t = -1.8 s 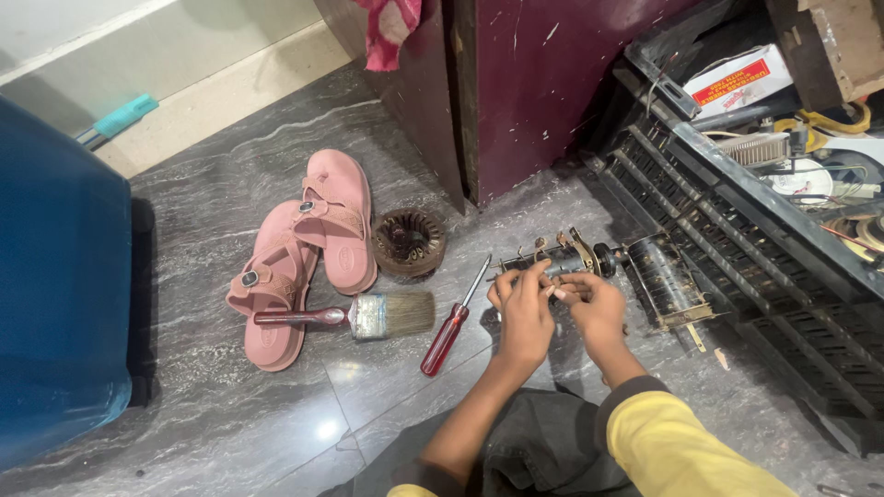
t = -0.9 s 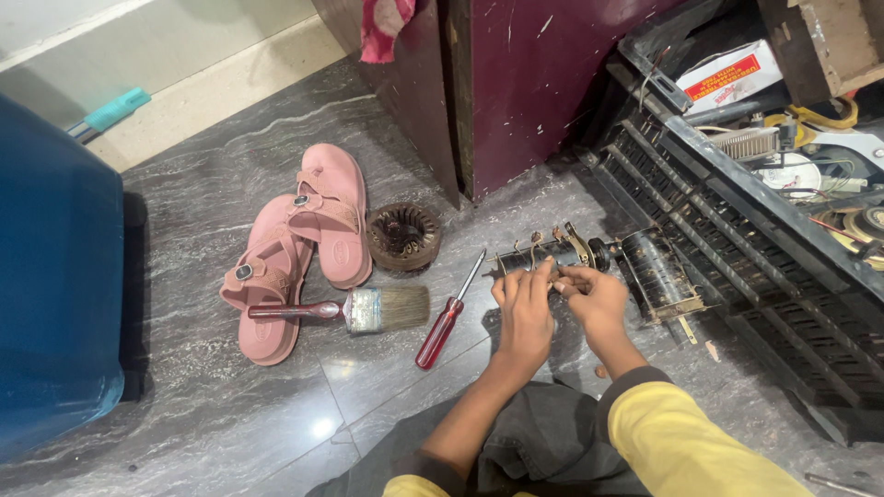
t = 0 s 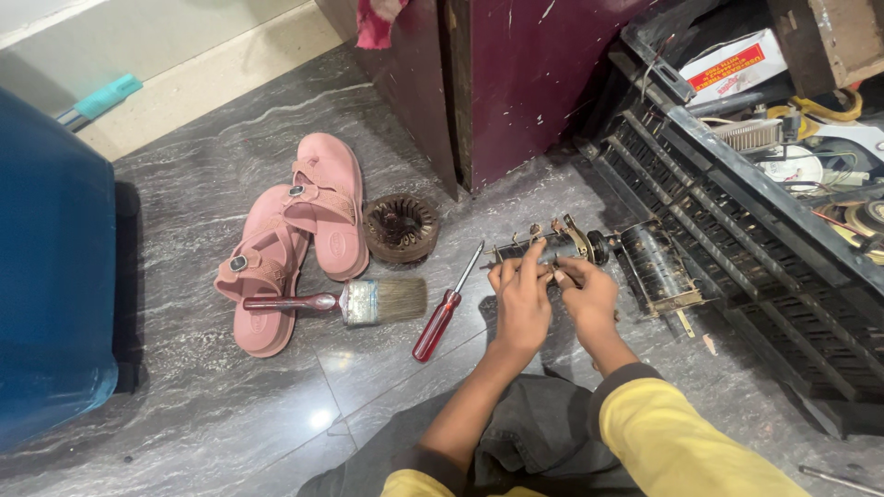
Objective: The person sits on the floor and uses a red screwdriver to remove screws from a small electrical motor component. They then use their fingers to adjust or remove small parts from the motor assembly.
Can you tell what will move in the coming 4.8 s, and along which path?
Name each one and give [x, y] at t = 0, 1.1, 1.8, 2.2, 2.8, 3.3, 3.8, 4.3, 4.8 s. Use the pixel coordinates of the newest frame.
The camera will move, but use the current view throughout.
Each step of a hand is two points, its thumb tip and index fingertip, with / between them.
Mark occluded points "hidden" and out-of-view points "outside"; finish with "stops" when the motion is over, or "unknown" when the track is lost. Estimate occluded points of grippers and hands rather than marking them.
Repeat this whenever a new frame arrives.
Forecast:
red-handled screwdriver: [449, 302] [449, 302] [449, 302] [449, 295] [436, 282] [467, 278] [464, 278] [464, 271] [469, 271]
left hand: [544, 277]/[543, 241] [543, 291]/[534, 242] [505, 284]/[487, 245] [447, 344]/[431, 297] [391, 266]/[365, 249] [425, 271]/[389, 252] [417, 273]/[380, 264] [424, 266]/[386, 247] [415, 270]/[399, 240]

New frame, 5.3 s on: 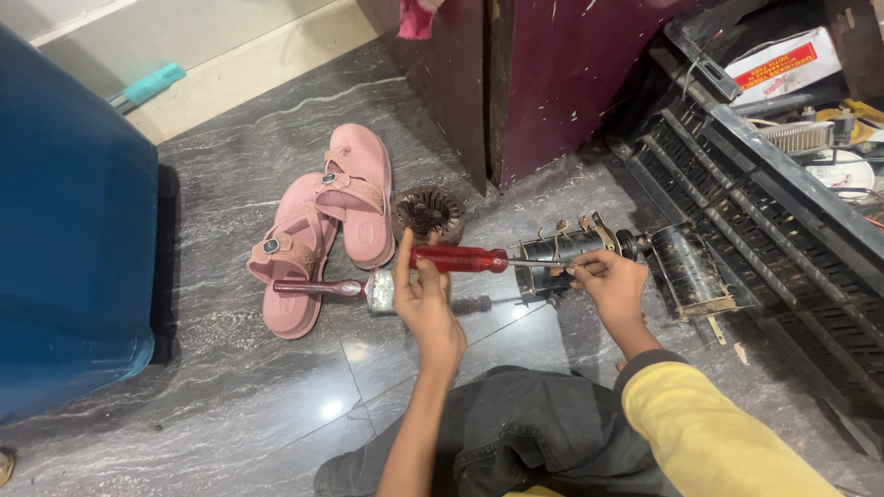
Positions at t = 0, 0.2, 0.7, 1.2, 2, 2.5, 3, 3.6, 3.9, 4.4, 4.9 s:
red-handled screwdriver: [488, 260] [490, 257] [491, 265] [494, 262] [488, 266] [474, 247] stops
left hand: [423, 255]/[410, 230] [420, 254]/[414, 232] [425, 260]/[416, 245] [427, 261]/[420, 242] [428, 270]/[414, 253] [398, 236]/[400, 223] [402, 239]/[394, 219] [406, 239]/[396, 220] [412, 246]/[397, 220] [408, 261]/[396, 236] [401, 249]/[401, 227]
right hand: [576, 270]/[576, 261] [579, 271]/[579, 263] [576, 272]/[578, 255] [575, 274]/[577, 256] [571, 268]/[572, 257] [561, 262]/[563, 254] [558, 260]/[562, 252] [559, 260]/[562, 253] [561, 261]/[564, 254] stops

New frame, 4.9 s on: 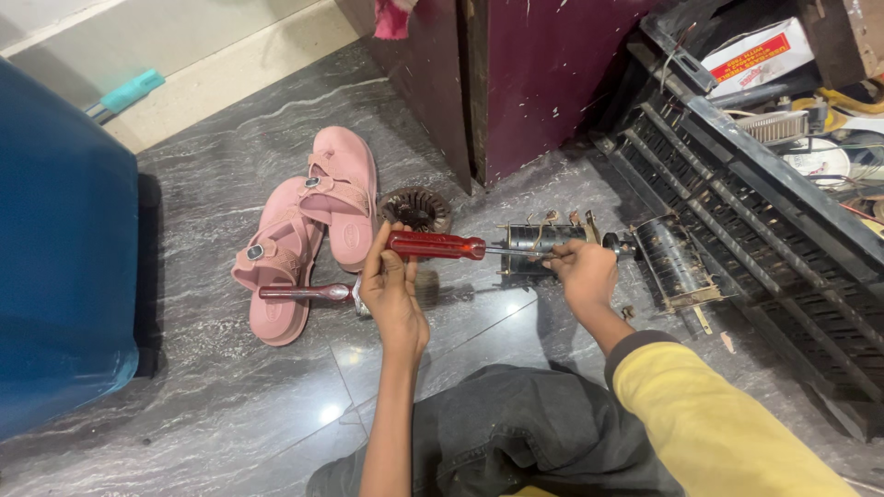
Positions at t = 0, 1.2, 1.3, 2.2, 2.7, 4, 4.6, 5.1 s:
left hand: [390, 251]/[389, 228] [396, 253]/[385, 225] [390, 252]/[387, 228] [410, 243]/[394, 219] [403, 239]/[396, 215] [404, 239]/[400, 215] [399, 238]/[395, 209] [390, 241]/[389, 221]

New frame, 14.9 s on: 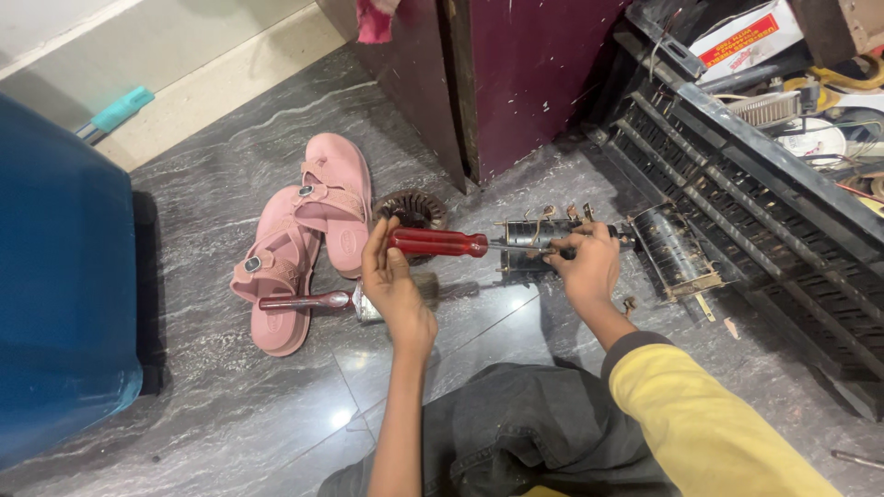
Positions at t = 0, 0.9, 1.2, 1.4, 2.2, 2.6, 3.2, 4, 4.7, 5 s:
red-handled screwdriver: [468, 244] [468, 242] [469, 245] [467, 247] [469, 244] [465, 245] [465, 245] [464, 247] [457, 253] [408, 246]
left hand: [394, 242]/[384, 219] [397, 235]/[396, 217] [399, 243]/[376, 218] [397, 243]/[387, 225] [399, 241]/[389, 219] [391, 240]/[391, 222] [393, 238]/[390, 223] [393, 242]/[377, 228] [390, 245]/[365, 229] [364, 231]/[336, 210]

